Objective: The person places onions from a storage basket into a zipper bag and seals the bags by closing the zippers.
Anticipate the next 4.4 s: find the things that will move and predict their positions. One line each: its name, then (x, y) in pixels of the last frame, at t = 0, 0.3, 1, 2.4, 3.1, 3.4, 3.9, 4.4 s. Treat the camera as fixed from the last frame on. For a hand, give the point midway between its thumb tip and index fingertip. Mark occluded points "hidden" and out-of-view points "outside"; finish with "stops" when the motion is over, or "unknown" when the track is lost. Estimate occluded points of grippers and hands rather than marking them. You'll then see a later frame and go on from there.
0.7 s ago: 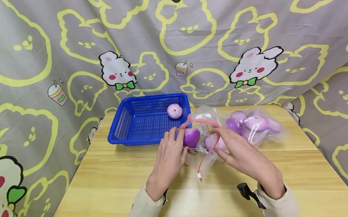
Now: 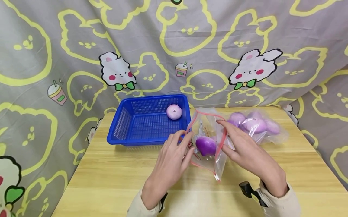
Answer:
left hand: (194, 141) (195, 141) (186, 136) (176, 113) (178, 108) (176, 106) (174, 118) (178, 117)

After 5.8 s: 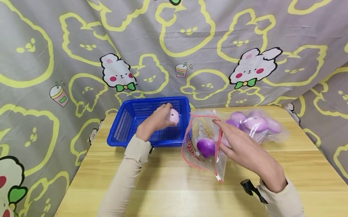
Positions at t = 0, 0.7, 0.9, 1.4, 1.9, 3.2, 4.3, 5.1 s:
dark purple onion: (206, 147) (206, 147) (206, 147) (206, 147) (206, 147) (206, 147) (222, 156) (218, 166)
pale pink onion: (172, 117) (171, 115) (169, 117) (176, 123) (199, 139) (201, 134) hidden hidden
Toy Story bag with red zipper: (205, 144) (204, 145) (204, 144) (203, 144) (206, 146) (207, 148) (219, 148) (227, 159)
left hand: (174, 116) (172, 114) (170, 117) (178, 125) (200, 142) (199, 144) (199, 144) (191, 147)
right hand: (217, 131) (215, 130) (215, 130) (214, 131) (213, 132) (215, 135) (247, 182) (274, 152)

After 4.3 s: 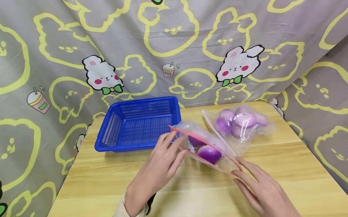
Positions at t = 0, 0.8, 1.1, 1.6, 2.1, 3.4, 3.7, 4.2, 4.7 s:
dark purple onion: (209, 155) (204, 167) (210, 175) (192, 162) hidden hidden hidden hidden hidden
Toy Story bag with red zipper: (207, 146) (214, 158) (211, 160) (194, 146) (194, 157) (192, 164) (194, 165) (197, 166) (199, 169)
left hand: (186, 145) (178, 148) (173, 139) (154, 132) (188, 138) (195, 142) (197, 143) (199, 147) (203, 153)
right hand: (235, 179) (257, 148) (253, 133) (229, 114) (204, 134) (198, 144) (203, 145) (209, 148) (217, 153)

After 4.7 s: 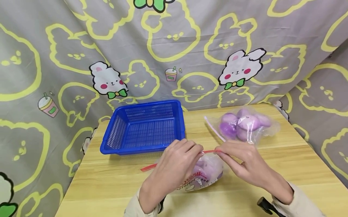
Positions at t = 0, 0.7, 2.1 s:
Toy Story bag with red zipper: (200, 171) (199, 173) (209, 162)
left hand: (204, 155) (195, 162) (173, 164)
right hand: (218, 155) (224, 161) (249, 157)

